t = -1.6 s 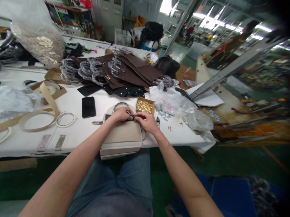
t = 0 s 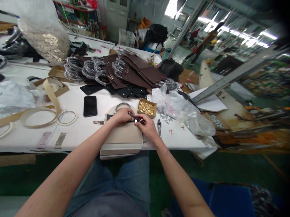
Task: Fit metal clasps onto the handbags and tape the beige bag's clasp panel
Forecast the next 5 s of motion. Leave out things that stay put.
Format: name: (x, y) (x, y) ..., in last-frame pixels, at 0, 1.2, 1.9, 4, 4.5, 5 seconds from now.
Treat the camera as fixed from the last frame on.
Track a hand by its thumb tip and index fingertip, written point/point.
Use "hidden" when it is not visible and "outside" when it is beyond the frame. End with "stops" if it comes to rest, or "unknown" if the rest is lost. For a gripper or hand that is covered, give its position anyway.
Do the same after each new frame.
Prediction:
metal hand tool: (159, 128) (159, 128) (159, 128) (137, 114) (137, 114) (142, 114)
right hand: (136, 122)/(136, 116) (136, 122)/(135, 116) (136, 123)/(134, 122) (137, 102)/(138, 114) (141, 103)/(141, 115) (146, 95)/(147, 107)

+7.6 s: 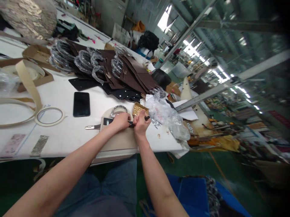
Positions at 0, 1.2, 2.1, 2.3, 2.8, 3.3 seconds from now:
metal hand tool: hidden (107, 113) (106, 117) (107, 119) (107, 123) (105, 118)
left hand: (128, 123)/(131, 121) (105, 119)/(104, 118) (105, 124)/(105, 119) stops

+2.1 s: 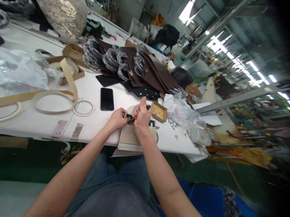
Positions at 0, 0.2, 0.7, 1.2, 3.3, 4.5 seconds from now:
metal hand tool: (140, 115) (136, 115) (142, 117) (139, 114) (138, 113) (175, 132)
left hand: (127, 120)/(127, 116) (127, 120)/(127, 116) (127, 120)/(129, 117) (127, 119)/(129, 117) (126, 114)/(128, 116) (104, 139)/(103, 133)
right hand: (145, 97)/(142, 111) (142, 91)/(140, 105) (154, 101)/(149, 114) (139, 97)/(139, 111) (157, 95)/(148, 108) (166, 132)/(165, 129)

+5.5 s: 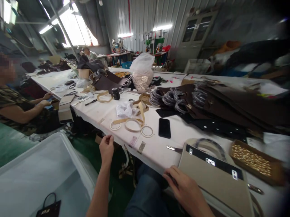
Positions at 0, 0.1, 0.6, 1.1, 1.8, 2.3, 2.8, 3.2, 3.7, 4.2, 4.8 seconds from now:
strip of masking tape: (126, 157) (126, 157) (125, 155) (109, 143) (192, 175) (199, 156) (198, 157) (196, 157) (197, 140) (164, 147) (185, 155)
left hand: (113, 137)/(112, 136) (110, 144)/(109, 143) (123, 147)/(123, 146) (114, 146)/(115, 152) (213, 176)/(202, 180) (212, 156)/(201, 157) (206, 155)/(200, 156) (206, 156)/(197, 155) (224, 144)/(208, 147) (193, 151)/(178, 156) (197, 160)/(190, 166)
right hand: (166, 175)/(165, 178) (163, 176)/(163, 179) (147, 185)/(147, 190) (156, 183)/(155, 186) (227, 183)/(222, 179) (226, 164)/(223, 164) (221, 165)/(225, 160) (216, 162)/(214, 161) (214, 162)/(212, 164) (207, 172)/(208, 160) (208, 160)/(207, 157)

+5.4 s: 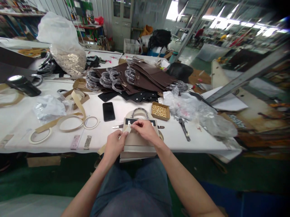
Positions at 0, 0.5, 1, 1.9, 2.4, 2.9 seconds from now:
strip of masking tape: (128, 130) (127, 129) (127, 128) (128, 131) (135, 139) (154, 141)
left hand: (127, 131)/(124, 140) (129, 132)/(125, 144) (130, 133)/(126, 144) (131, 136)/(130, 145) (136, 145)/(137, 150) (158, 146)/(155, 145)
right hand: (132, 125)/(132, 127) (131, 121)/(131, 124) (131, 120)/(132, 117) (130, 125)/(129, 126) (152, 123)/(141, 124) (159, 142)/(156, 147)

